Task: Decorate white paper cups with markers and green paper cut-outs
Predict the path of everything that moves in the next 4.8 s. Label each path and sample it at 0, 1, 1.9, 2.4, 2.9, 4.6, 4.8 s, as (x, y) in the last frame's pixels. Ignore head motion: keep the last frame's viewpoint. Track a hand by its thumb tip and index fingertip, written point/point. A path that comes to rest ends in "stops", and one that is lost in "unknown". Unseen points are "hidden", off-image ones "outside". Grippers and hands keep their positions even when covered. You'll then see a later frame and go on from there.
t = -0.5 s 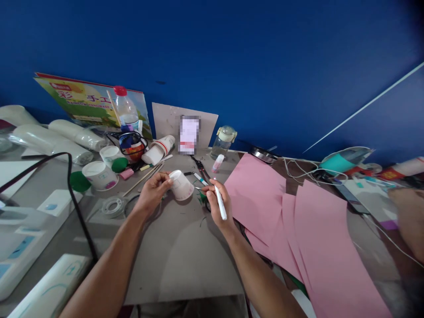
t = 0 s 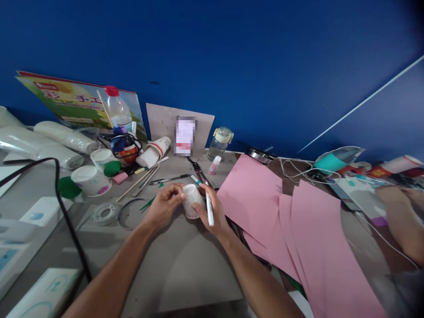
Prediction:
white paper cup with pink markings: (192, 201) (196, 199) (188, 191) (182, 189) (179, 189) stops
white marker with pink band: (209, 208) (218, 200) (222, 205) (223, 198) (223, 185) (223, 187) (203, 204)
right hand: (193, 204)/(200, 185) (205, 195)/(204, 184) (210, 196)/(212, 179) (216, 191)/(207, 187) (217, 178)/(208, 178) (217, 181)/(206, 169) (193, 196)/(185, 192)

